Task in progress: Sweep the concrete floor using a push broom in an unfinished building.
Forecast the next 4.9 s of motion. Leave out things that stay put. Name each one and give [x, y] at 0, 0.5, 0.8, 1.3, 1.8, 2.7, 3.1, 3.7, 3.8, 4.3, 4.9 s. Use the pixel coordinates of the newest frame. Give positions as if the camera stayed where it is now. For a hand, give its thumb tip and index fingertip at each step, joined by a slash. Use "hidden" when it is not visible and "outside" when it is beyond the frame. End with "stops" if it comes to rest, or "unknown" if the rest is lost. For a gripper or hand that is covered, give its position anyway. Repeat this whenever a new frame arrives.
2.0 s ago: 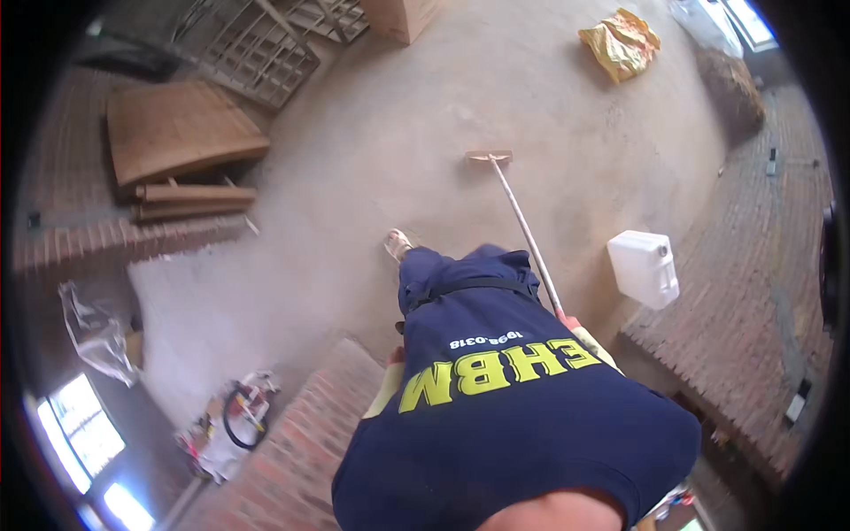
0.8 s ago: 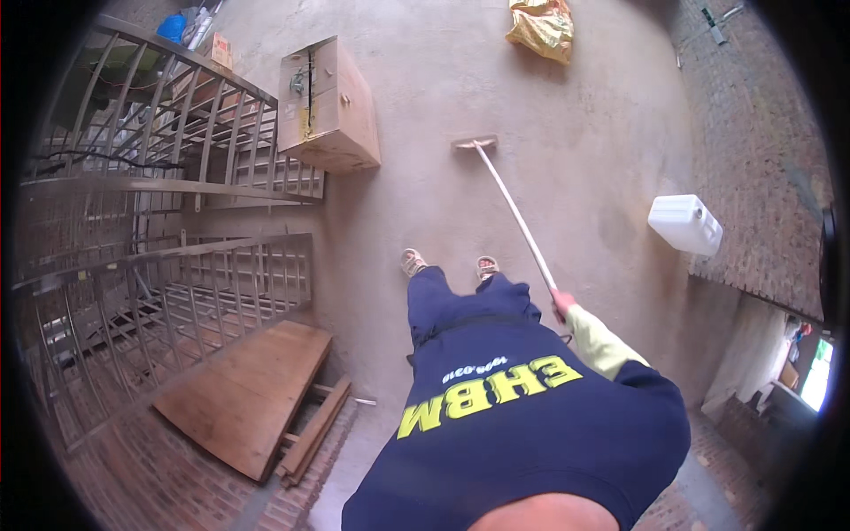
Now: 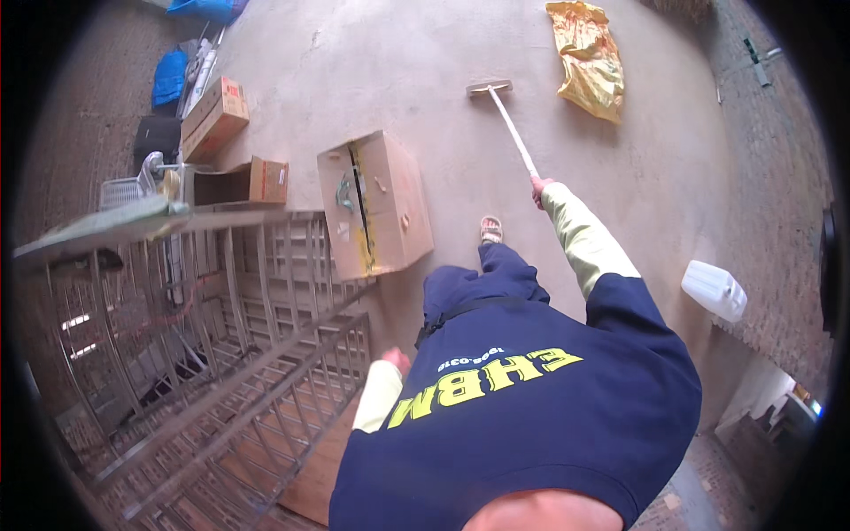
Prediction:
long-handled push broom: [513, 130] [433, 58] [413, 26] outside outside outside outside outside outside outside outside
left hand: [389, 357]/[396, 363] [356, 220]/[360, 223] [260, 92]/[268, 94] [283, 99]/[287, 103] [271, 63]/[276, 67] [241, 11]/[242, 16] outside outside outside outside outside
right hand: [519, 174]/[522, 192] [472, 95]/[473, 110] [449, 53]/[459, 68] [404, 7]/[412, 16] outside/[408, 10] outside outside outside outside outside outside

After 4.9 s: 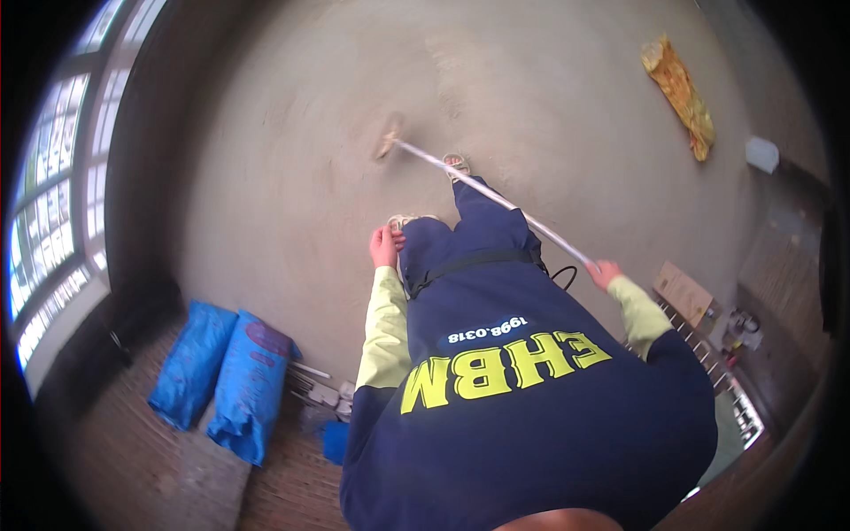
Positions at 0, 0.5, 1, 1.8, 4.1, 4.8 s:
long-handled push broom: [489, 192] [523, 154] [504, 119] [499, 158] [588, 162] [537, 138]
left hand: [389, 229]/[392, 229] [375, 171]/[375, 175] [459, 135]/[450, 148] [488, 181]/[482, 177] [559, 185]/[557, 182] [512, 143]/[503, 140]
right hand: [584, 264]/[593, 269] [530, 243]/[525, 263] [465, 217]/[449, 241] [433, 239]/[415, 250] [537, 207]/[522, 207] [496, 217]/[482, 225]

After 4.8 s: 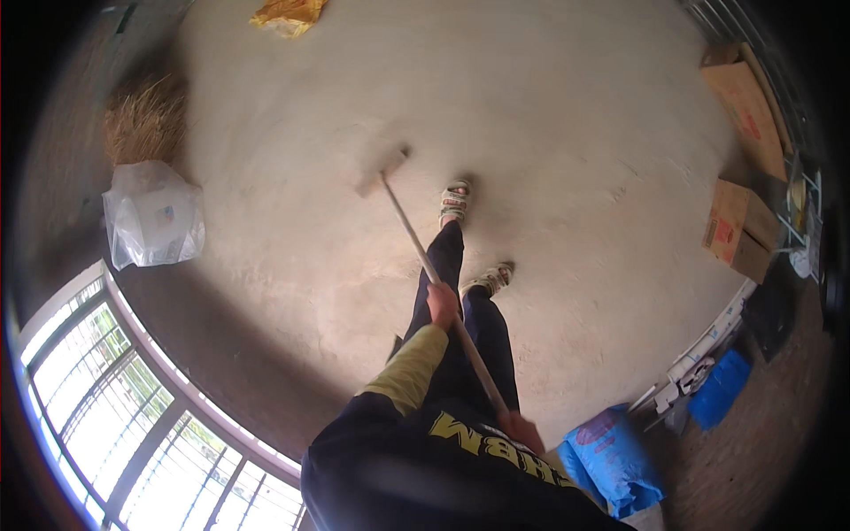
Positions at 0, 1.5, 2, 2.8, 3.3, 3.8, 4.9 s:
long-handled push broom: [432, 272] [453, 49] [479, 20] outside outside hidden hidden
left hand: [443, 280]/[441, 286] [461, 47]/[458, 48] [488, 53]/[484, 56] outside outside unknown
right hand: [503, 415]/[510, 417] [462, 133]/[462, 136] [518, 124]/[516, 153] outside outside unknown

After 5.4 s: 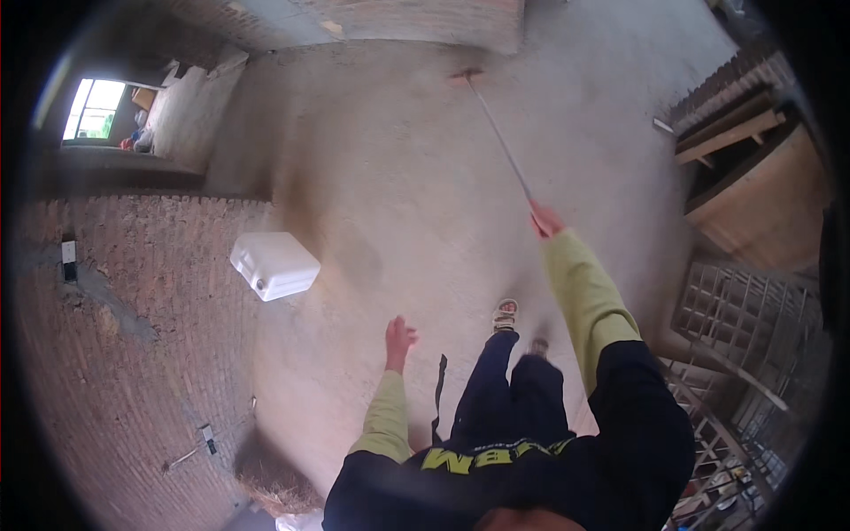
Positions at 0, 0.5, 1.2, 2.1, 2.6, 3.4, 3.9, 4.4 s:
long-handled push broom: [503, 143] [562, 190] [439, 32] [514, 0] [584, 32] [576, 255] [511, 294] [462, 470]
left hand: [408, 318]/[413, 322] [442, 348]/[451, 355] [430, 120]/[437, 131] [623, 83]/[625, 87] [669, 96]/[671, 98] [680, 196]/[678, 193] [677, 216]/[674, 208] [552, 387]/[552, 377]
right hand: [538, 205]/[541, 227] [635, 280]/[633, 295] [497, 33]/[516, 43] outside outside [569, 195]/[578, 180] [510, 212]/[513, 198] [459, 432]/[465, 422]

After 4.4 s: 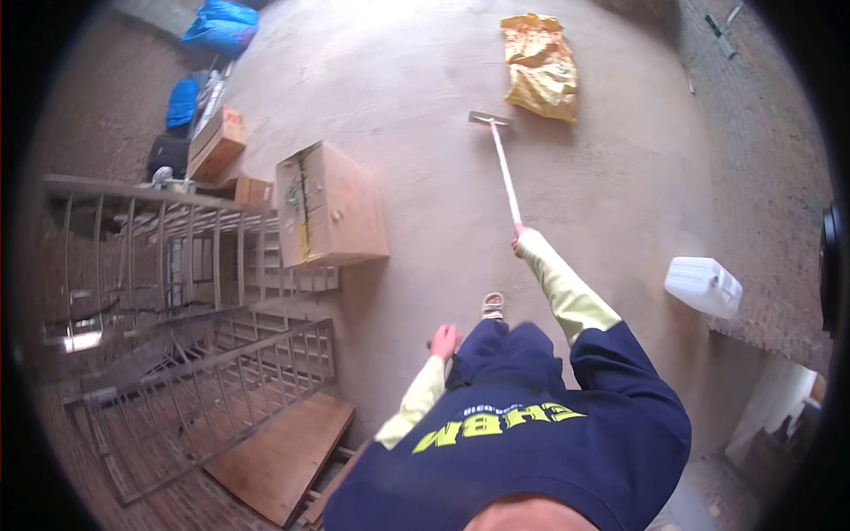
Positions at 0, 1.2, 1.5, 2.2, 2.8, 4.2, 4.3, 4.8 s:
long-handled push broom: [506, 174] [479, 32] [479, 70] [462, 12] [485, 39] outside outside outside
left hand: [458, 323]/[460, 327] [479, 44]/[480, 49] [491, 80]/[491, 87] [464, 11]/[464, 15] [486, 47]/[484, 52] [457, 4]/[458, 8] outside outside
right hand: [526, 227]/[525, 242] [484, 40]/[484, 47] [503, 72]/[505, 83] [466, 15]/[467, 20] [475, 31]/[476, 40] outside outside outside

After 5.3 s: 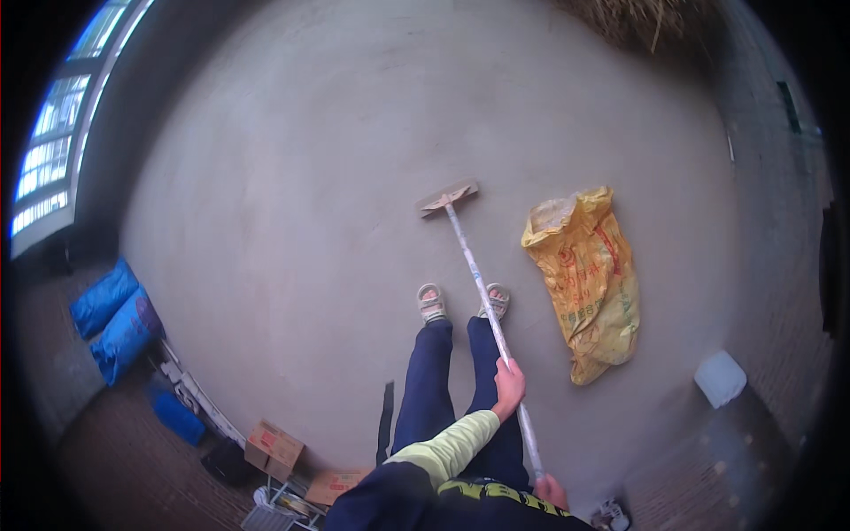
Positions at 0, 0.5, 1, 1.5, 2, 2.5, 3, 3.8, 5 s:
long-handled push broom: [494, 321] [466, 219] [518, 283] [506, 196] [402, 31] [439, 193] [340, 34] [363, 127] [281, 84]
left hand: [514, 360]/[511, 362] [476, 228]/[476, 234] [529, 307]/[522, 307] [524, 226]/[526, 231] [414, 46]/[418, 56] [465, 210]/[469, 227] [345, 34]/[349, 44] [384, 138]/[390, 152] [304, 89]/[313, 98]
right hand: [539, 481]/[539, 478] [530, 347]/[529, 343] [547, 438]/[543, 437] [570, 386]/[570, 406] [472, 94]/[484, 117] [541, 358]/[551, 373] [370, 75]/[372, 87] [463, 242]/[484, 269] [318, 104]/[325, 120]

